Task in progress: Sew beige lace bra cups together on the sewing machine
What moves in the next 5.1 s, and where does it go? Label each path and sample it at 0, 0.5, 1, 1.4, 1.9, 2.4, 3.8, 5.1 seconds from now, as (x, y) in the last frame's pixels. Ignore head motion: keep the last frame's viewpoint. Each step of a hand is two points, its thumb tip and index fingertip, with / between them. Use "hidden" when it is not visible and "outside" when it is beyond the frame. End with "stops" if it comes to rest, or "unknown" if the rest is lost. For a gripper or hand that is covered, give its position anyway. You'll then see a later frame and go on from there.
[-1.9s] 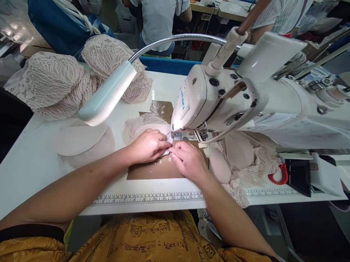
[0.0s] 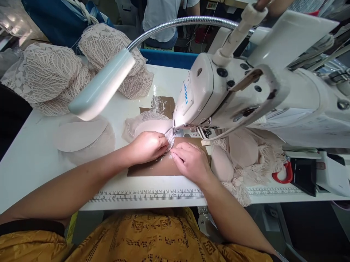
beige lace bra cup: (148, 130) (149, 128) (148, 129) (148, 126) (148, 126) (148, 125) stops
left hand: (170, 146)/(165, 149) (168, 145)/(165, 147) (168, 152)/(171, 151) (169, 148)/(172, 144) (170, 145)/(174, 138) (161, 148)/(170, 139) (168, 144)/(162, 145) (166, 147)/(171, 141)
right hand: (174, 152)/(171, 154) (174, 155)/(168, 153) (178, 150)/(171, 147) (177, 152)/(171, 151) (179, 149)/(172, 144) (180, 145)/(174, 137) (175, 140)/(172, 138) (179, 147)/(171, 140)

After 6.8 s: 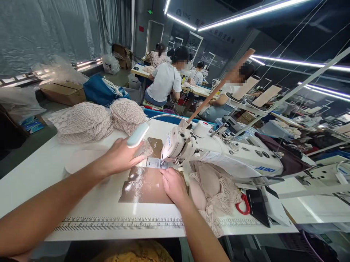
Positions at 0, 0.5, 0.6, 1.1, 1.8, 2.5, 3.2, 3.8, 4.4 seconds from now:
beige lace bra cup: (83, 159) (87, 173) (86, 181) (124, 214) (145, 197) (152, 192) (152, 195) (149, 191) (146, 180)
left hand: (143, 154)/(142, 146) (82, 165)/(81, 162) (84, 171)/(84, 169) (121, 199)/(137, 183) (145, 190)/(156, 181) (158, 171)/(151, 175) (158, 181)/(158, 178) (155, 181)/(160, 166) (152, 174)/(158, 170)
right hand: (165, 176)/(159, 170) (165, 176)/(159, 171) (165, 176)/(159, 171) (166, 177)/(159, 171) (167, 175)/(162, 177) (160, 180)/(158, 181) (162, 179)/(159, 178) (161, 178)/(160, 171) (168, 175)/(163, 170)

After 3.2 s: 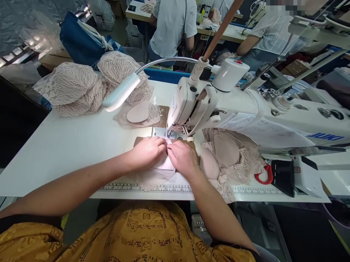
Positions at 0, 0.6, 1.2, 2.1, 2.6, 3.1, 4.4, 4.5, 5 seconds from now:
beige lace bra cup: (159, 164) (155, 161) (151, 150) (149, 146) (147, 147) (147, 145) (151, 133) stops
left hand: (164, 152)/(165, 149) (161, 152)/(167, 137) (158, 145)/(165, 141) (162, 145)/(165, 141) (164, 151)/(170, 146) (163, 148)/(169, 141) (159, 152)/(165, 138) (158, 153)/(164, 140) (155, 145)/(148, 149)
right hand: (169, 149)/(166, 148) (168, 149)/(168, 142) (176, 146)/(170, 140) (175, 147)/(167, 140) (175, 146)/(168, 140) (173, 145)/(167, 139) (175, 146)/(168, 141) (175, 147)/(168, 142) (173, 149)/(165, 145)

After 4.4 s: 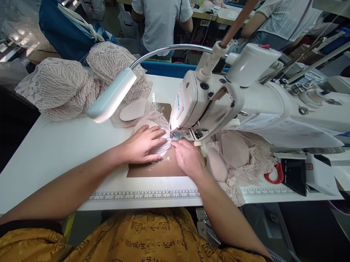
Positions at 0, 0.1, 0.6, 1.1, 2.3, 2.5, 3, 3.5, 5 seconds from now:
left hand: (162, 156)/(167, 140) (161, 157)/(166, 142) (157, 148)/(149, 153) unknown
right hand: (178, 148)/(170, 143) (178, 148)/(170, 143) (177, 151)/(168, 147) (177, 151)/(167, 144) (179, 150)/(169, 144) (175, 154)/(166, 153) (175, 156)/(167, 156) (176, 157)/(168, 157) (177, 153)/(169, 153)

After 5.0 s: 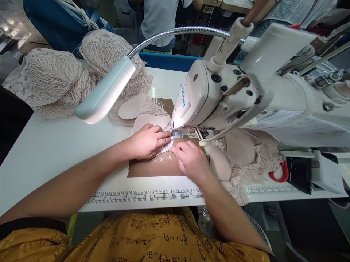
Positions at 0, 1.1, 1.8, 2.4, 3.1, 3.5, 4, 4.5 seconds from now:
beige lace bra cup: (153, 127) (152, 124) (151, 123) (146, 131) (145, 142) (145, 138) (145, 135) (144, 132)
left hand: (165, 147)/(172, 140) (166, 142)/(173, 135) (166, 142)/(172, 134) (163, 148)/(165, 135) (169, 159)/(172, 147) (169, 157)/(172, 140) (170, 154)/(173, 141) (170, 152)/(174, 144)
right hand: (179, 152)/(171, 152) (181, 147)/(172, 140) (180, 147)/(172, 143) (182, 147)/(174, 142) (182, 152)/(172, 149) (181, 153)/(172, 149) (175, 156)/(172, 156) (176, 154)/(172, 150)

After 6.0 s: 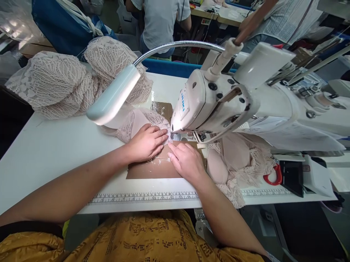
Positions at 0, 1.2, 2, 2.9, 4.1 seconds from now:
beige lace bra cup: (141, 125) (138, 141) (139, 142) (152, 160) (147, 172)
small thread snips: hidden (200, 171) (194, 166) (196, 163) (173, 157)
left hand: (164, 145)/(169, 137) (158, 188)/(161, 169) (154, 192)/(161, 176) (161, 146)/(164, 129) (160, 154)/(153, 152)
right hand: (170, 153)/(168, 143) (163, 160)/(161, 161) (161, 182)/(173, 189) (202, 173)/(198, 164) (167, 159)/(166, 160)

